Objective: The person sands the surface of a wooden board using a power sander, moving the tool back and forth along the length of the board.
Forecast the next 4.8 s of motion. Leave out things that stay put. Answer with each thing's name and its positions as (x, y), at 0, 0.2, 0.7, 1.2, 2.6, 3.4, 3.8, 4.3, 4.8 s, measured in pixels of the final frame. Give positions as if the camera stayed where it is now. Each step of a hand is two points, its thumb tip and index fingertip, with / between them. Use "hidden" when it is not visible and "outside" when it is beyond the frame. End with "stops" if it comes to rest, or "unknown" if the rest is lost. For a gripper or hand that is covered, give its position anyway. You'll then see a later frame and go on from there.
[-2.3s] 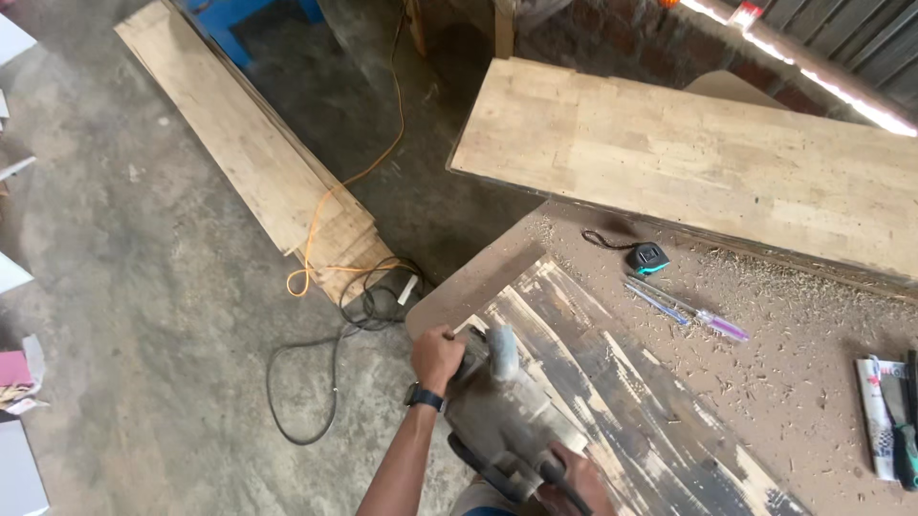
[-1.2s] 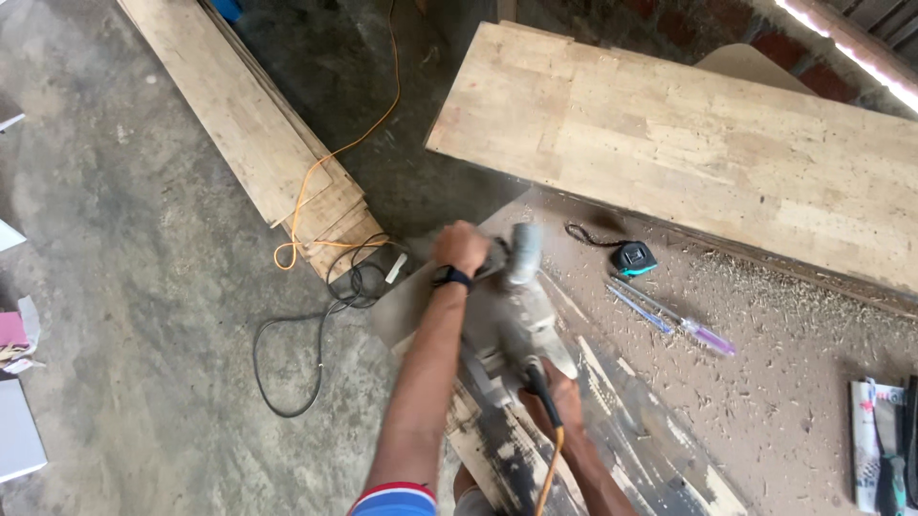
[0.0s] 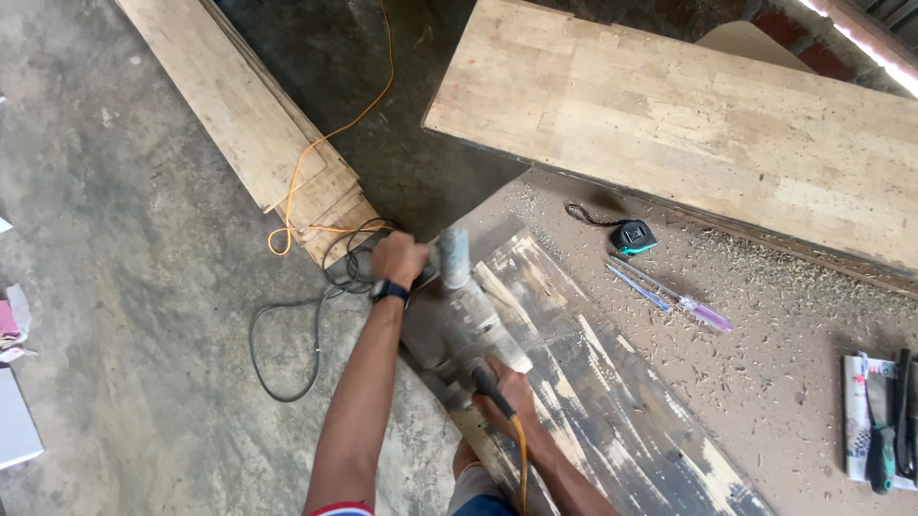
gray power sander with orange cord: (459, 330) (435, 338) (466, 314) (546, 277) (427, 352) (532, 276) (557, 265) (513, 285) (450, 323)
left hand: (418, 253)/(410, 256) (396, 262)/(391, 271) (427, 238)/(422, 242) (523, 190)/(516, 196) (376, 276)/(368, 287) (503, 189)/(497, 197) (541, 184)/(531, 193) (487, 203)/(477, 211) (410, 247)/(401, 252)
right hand: (482, 385)/(477, 381) (465, 389)/(462, 382) (487, 382)/(487, 363) (551, 356)/(555, 345) (454, 395)/(452, 393) (542, 354)/(549, 339) (559, 342)/(570, 335) (529, 357)/(531, 348) (468, 396)/(474, 364)

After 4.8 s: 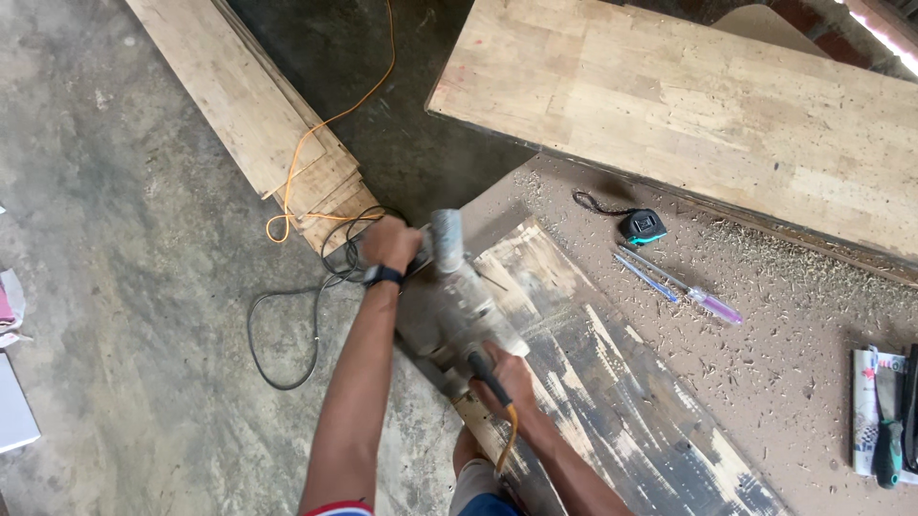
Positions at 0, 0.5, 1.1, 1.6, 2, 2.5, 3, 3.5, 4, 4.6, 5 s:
gray power sander with orange cord: (452, 311) (415, 337) (490, 270) (554, 246) (541, 263) (468, 306) (428, 346) (445, 325) (554, 476) (499, 438) (451, 362)
left hand: (411, 233)/(402, 238) (364, 264)/(363, 275) (451, 194)/(448, 200) (527, 163)/(521, 172) (515, 180)/(508, 184) (431, 227)/(421, 231) (373, 271)/(372, 277) (401, 249)/(396, 254) (506, 363)/(508, 387) (491, 409)/(459, 375) (443, 331)/(415, 304)
right hand: (469, 386)/(475, 354) (448, 386)/(441, 376) (513, 349)/(517, 325) (561, 326)/(569, 315) (548, 339)/(554, 329) (485, 385)/(489, 359) (458, 408)/(454, 398) (482, 391)/(476, 364) outside/(592, 505) (525, 501)/(533, 484) (481, 436)/(488, 418)

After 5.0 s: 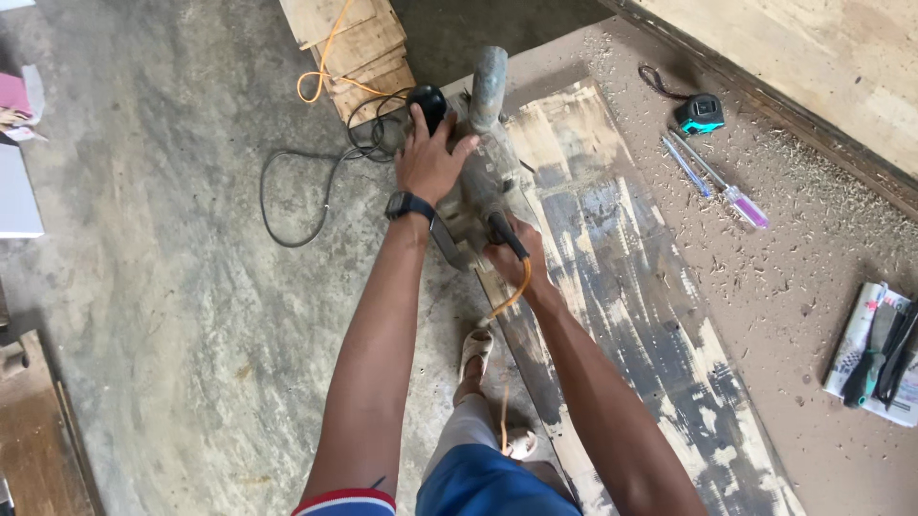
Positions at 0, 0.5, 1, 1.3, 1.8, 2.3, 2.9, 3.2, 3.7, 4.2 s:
gray power sander with orange cord: (476, 175) (551, 349) (588, 430) (528, 309) (468, 179) (526, 316) (579, 404) (527, 311) (473, 191) (494, 144)
left hand: (478, 134)/(453, 113) (557, 319)/(524, 279) (598, 410)/(567, 359) (533, 277)/(503, 247) (463, 138)/(440, 122) (530, 276)/(500, 245) (583, 320)/(553, 286) (514, 220)/(503, 220) (452, 106)/(455, 115) (475, 50)/(471, 59)
right hand: (486, 253)/(496, 243) (552, 421)/(563, 408) (592, 495)/(593, 473) (537, 371)/(539, 352) (483, 253)/(496, 244) (532, 390)/(542, 370) (596, 481)/(603, 470) (544, 382)/(544, 352) (485, 263)/(490, 241) (509, 217)/(511, 202)

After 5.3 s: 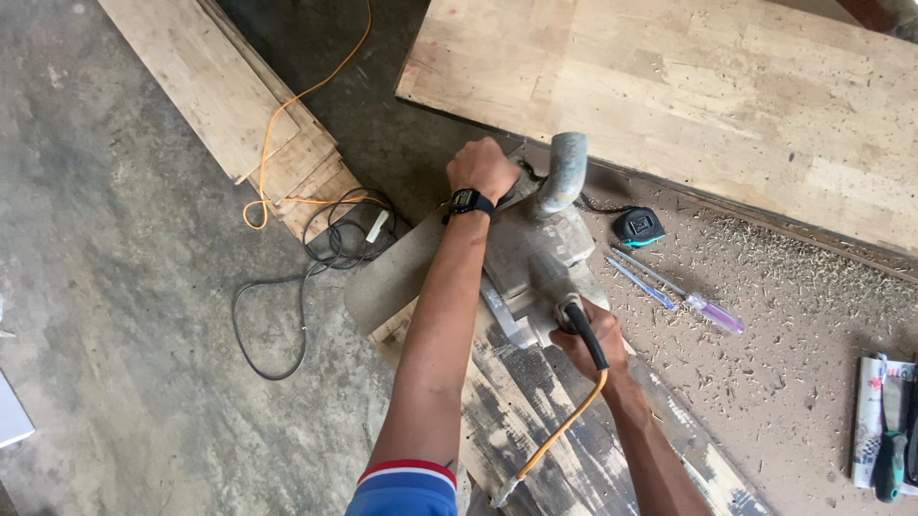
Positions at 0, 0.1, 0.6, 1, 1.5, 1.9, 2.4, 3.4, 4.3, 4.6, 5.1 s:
gray power sander with orange cord: (538, 255) (526, 257) (482, 285) (437, 319) (388, 359) (407, 343) (485, 276) (503, 287) (395, 375) (394, 379) (445, 321)
left hand: (510, 164)/(499, 171) (502, 170)/(490, 176) (446, 202)/(433, 204) (386, 248)/(382, 245) (338, 286)/(329, 302) (355, 261)/(350, 272) (439, 195)/(437, 203) (463, 201)/(456, 203) (337, 297)/(335, 301) (334, 301)/(334, 300) (392, 246)/(392, 248)
right hand: (552, 338)/(563, 334) (545, 339)/(556, 337) (508, 364)/(511, 350) (470, 393)/(471, 379) (433, 413)/(429, 407) (448, 404)/(434, 378) (518, 354)/(520, 339) (530, 361)/(531, 351) (433, 440)/(433, 418) (435, 442)/(430, 422) (475, 394)/(478, 379)

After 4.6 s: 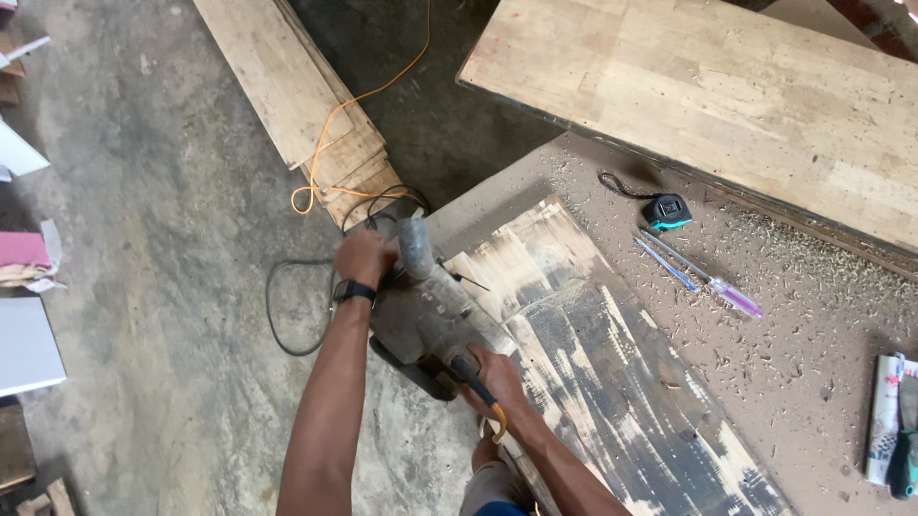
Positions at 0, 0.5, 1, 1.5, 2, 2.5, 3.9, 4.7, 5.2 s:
gray power sander with orange cord: (430, 321) (483, 275) (549, 236) (559, 272) (520, 364) (489, 400) outside (465, 343) (542, 440)
left hand: (387, 243)/(386, 245) (446, 200)/(444, 204) (528, 155)/(519, 161) (545, 186)/(534, 186) (492, 276)/(483, 275) (459, 311)/(447, 323) (555, 425)/(552, 443) (426, 264)/(427, 273) (494, 344)/(486, 341)
right hand: (461, 382)/(458, 365) (503, 345)/(506, 333) (556, 311)/(566, 307) (564, 350)/(574, 342) (536, 441)/(542, 419) (510, 463)/(513, 451) outside (491, 418)/(497, 399) (577, 508)/(566, 495)

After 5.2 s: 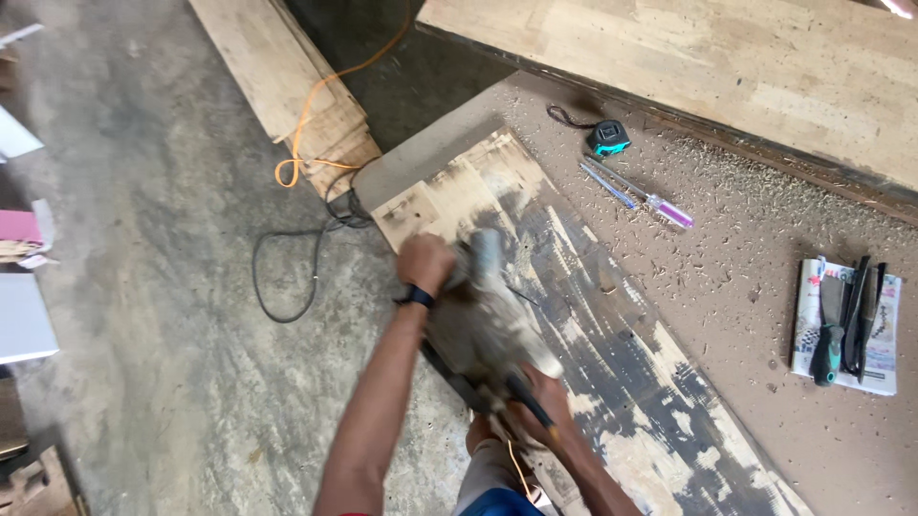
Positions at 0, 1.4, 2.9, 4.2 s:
gray power sander with orange cord: (485, 333) (440, 244) (521, 314) (583, 400)
left hand: (442, 252)/(438, 254) (398, 172)/(394, 179) (485, 232)/(486, 241) (545, 307)/(545, 322)
right hand: (511, 380)/(505, 376) (462, 305)/(465, 285) (545, 386)/(546, 370) (611, 479)/(611, 456)

